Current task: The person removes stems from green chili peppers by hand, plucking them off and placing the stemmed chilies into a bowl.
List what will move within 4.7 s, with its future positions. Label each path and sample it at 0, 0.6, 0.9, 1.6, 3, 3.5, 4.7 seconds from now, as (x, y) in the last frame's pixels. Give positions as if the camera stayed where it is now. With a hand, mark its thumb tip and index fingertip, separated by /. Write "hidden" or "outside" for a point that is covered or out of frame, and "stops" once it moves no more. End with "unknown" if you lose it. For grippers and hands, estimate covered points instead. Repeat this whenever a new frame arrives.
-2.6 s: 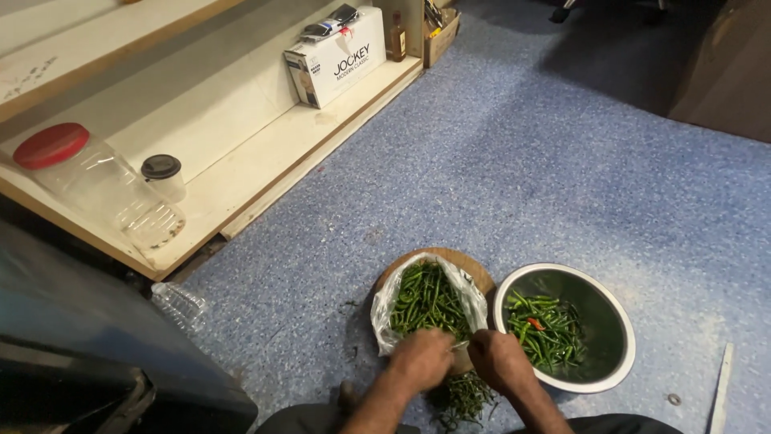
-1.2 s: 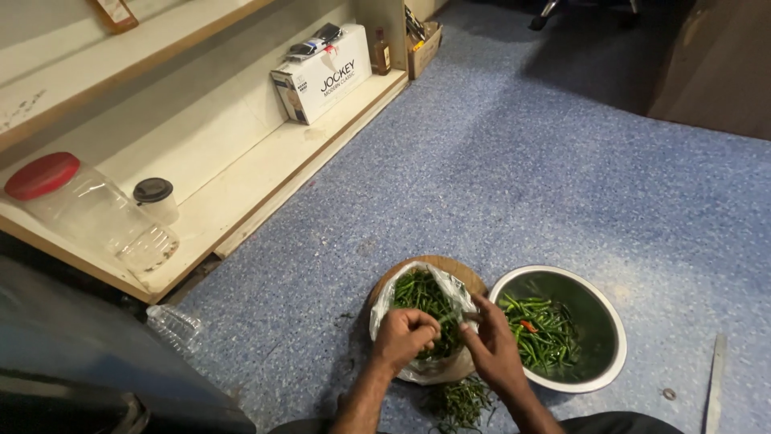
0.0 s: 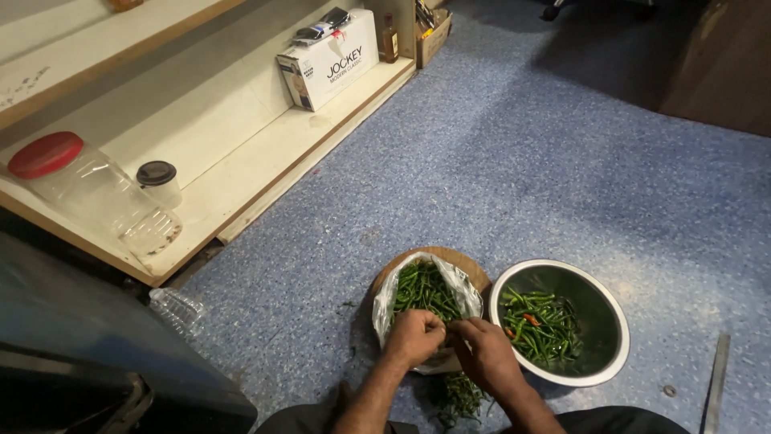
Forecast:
left hand: (444, 332)/(444, 332) (443, 328)/(444, 333) (441, 325)/(444, 331) (440, 325)/(443, 330) (440, 328)/(445, 320) (443, 317)/(442, 307) (451, 326)/(452, 321)
right hand: (454, 340)/(452, 329) (450, 337)/(449, 332) (450, 336)/(448, 330) (450, 334)/(449, 328) (539, 294)/(542, 288) (479, 313)/(481, 308) (464, 327)/(459, 320)

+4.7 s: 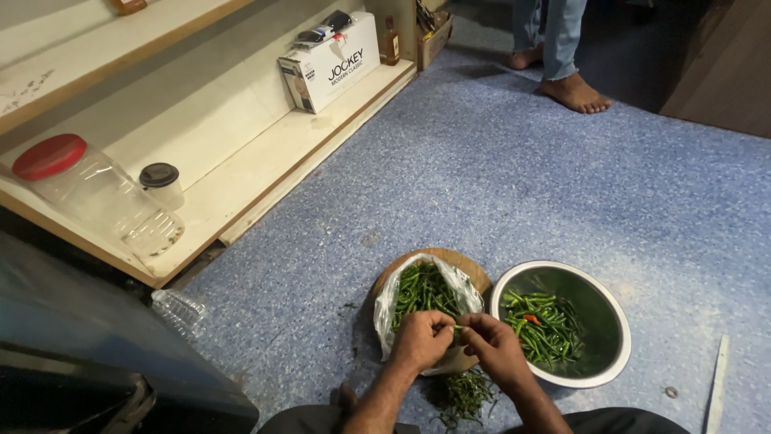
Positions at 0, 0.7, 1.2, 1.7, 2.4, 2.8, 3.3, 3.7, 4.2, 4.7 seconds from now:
green chili pepper: hidden hidden hidden hidden hidden (434, 314) (436, 315) (438, 317) (443, 324) (448, 331)
left hand: (451, 327)/(452, 323) (449, 335)/(447, 338) (465, 367)/(470, 362) (462, 370)/(459, 361) (442, 355)/(437, 352) (415, 310)/(414, 304) (430, 306)/(430, 303) (433, 311)/(434, 310) (444, 322)/(444, 313) (445, 331)/(444, 328)
right hand: (465, 329)/(459, 322) (457, 340)/(454, 333) (532, 301)/(535, 290) (465, 327)/(465, 314) (442, 325)/(442, 308) (448, 316)/(450, 306) (442, 322)/(438, 313) (442, 321)/(437, 316) (447, 328)/(444, 323) (452, 336)/(451, 330)

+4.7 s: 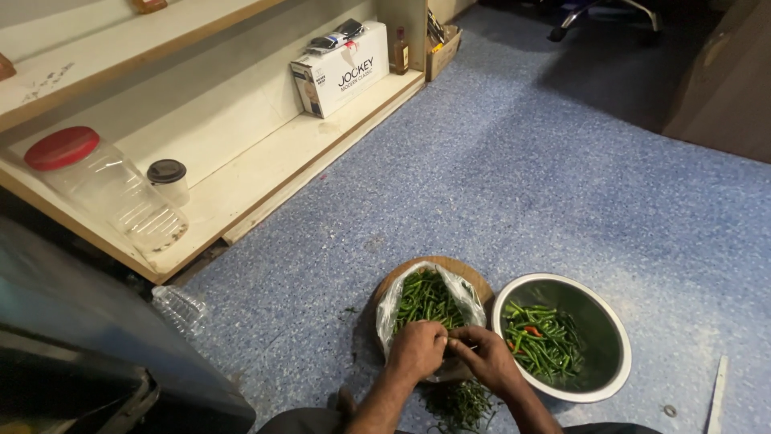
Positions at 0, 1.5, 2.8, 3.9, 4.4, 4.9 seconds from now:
left hand: (445, 340)/(444, 337) (454, 353)/(457, 351) (427, 330)/(425, 326) (442, 338)/(442, 335) stops
right hand: (451, 345)/(450, 339) (499, 312)/(497, 306) (453, 358)/(450, 349) (455, 347)/(452, 338) stops

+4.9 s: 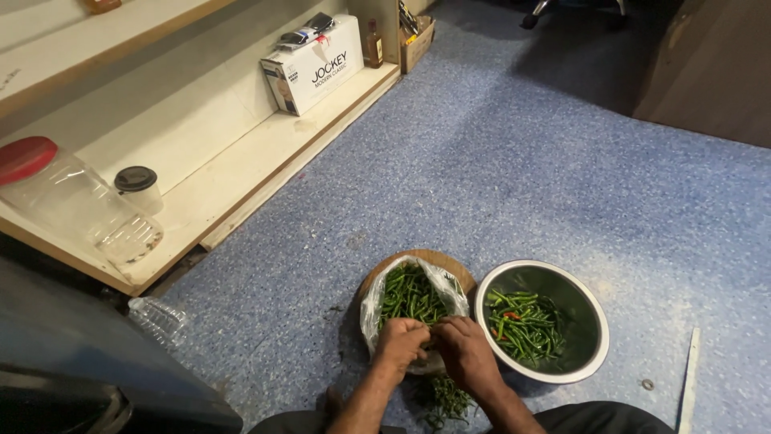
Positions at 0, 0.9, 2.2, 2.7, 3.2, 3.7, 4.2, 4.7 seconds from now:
left hand: (429, 332)/(430, 337) (405, 306)/(408, 299) (410, 341)/(417, 319) (415, 336)/(415, 332) (428, 320)/(427, 321) (442, 333)/(444, 325) (442, 328)/(438, 317) (433, 322)/(434, 321)
right hand: (437, 343)/(435, 332) (536, 298)/(532, 295) (442, 354)/(439, 343) (448, 344)/(447, 333) (445, 329)/(443, 323) (453, 326)/(449, 318) (439, 335)/(438, 325) (439, 335)/(439, 326)

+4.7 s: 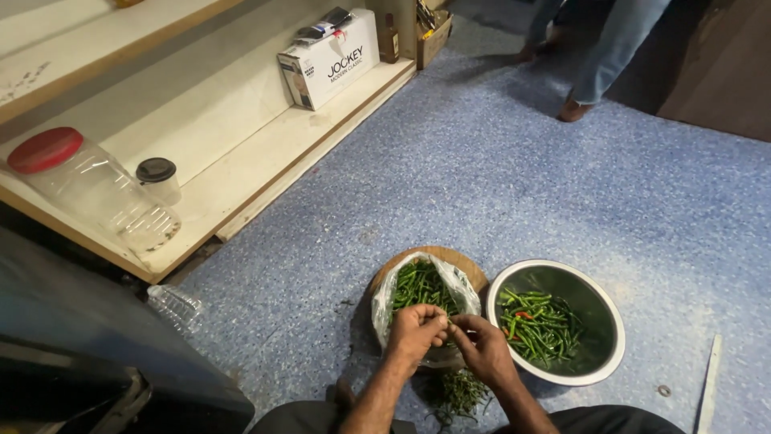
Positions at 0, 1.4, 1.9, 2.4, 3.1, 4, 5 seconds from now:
green chili pepper: (449, 323) (507, 294) hidden hidden hidden hidden hidden
left hand: (444, 317)/(445, 317) (445, 359)/(445, 356) (432, 352)/(421, 339) (414, 310)/(413, 307) (435, 313)/(428, 294) (401, 301)/(397, 295) (398, 301)/(399, 311)
right hand: (450, 331)/(450, 322) (507, 304)/(507, 296) (446, 366)/(439, 349) (450, 347)/(449, 345) (446, 350)/(446, 346) (448, 357)/(447, 350) (460, 333)/(463, 325)

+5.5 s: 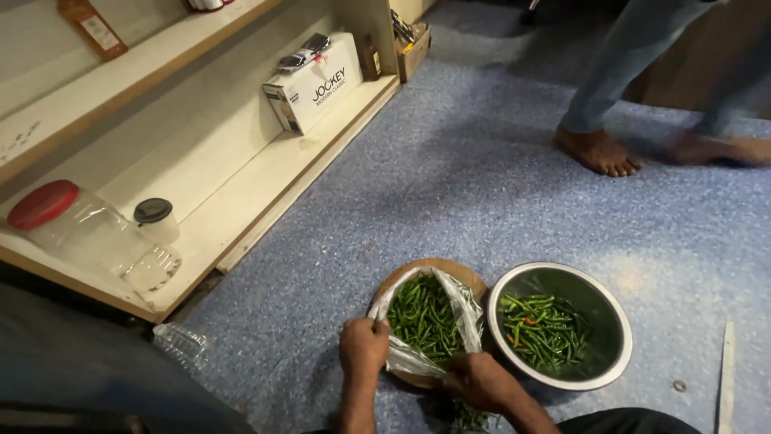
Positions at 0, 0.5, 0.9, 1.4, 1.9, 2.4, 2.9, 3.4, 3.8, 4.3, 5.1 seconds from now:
green chili pepper: hidden hidden hidden (447, 335) (447, 339) (450, 348) stops
left hand: (386, 317)/(379, 328) (423, 337)/(409, 342) (448, 327)/(458, 332) (446, 331)/(445, 325) (441, 333)/(443, 333) (441, 348)/(443, 346) (443, 343)/(444, 348) (445, 343)/(446, 343) (448, 341)/(447, 340) (444, 339)/(447, 340) (449, 347)/(449, 345)
right hand: (449, 377)/(450, 371) (456, 349)/(460, 339) (445, 349)/(450, 333) (448, 344)/(450, 336) (452, 341)/(448, 333) (457, 347)/(454, 341) (458, 345)/(449, 353) (461, 342)/(459, 350) (463, 341)/(462, 349) (463, 341)/(457, 351) (460, 351)/(458, 343)

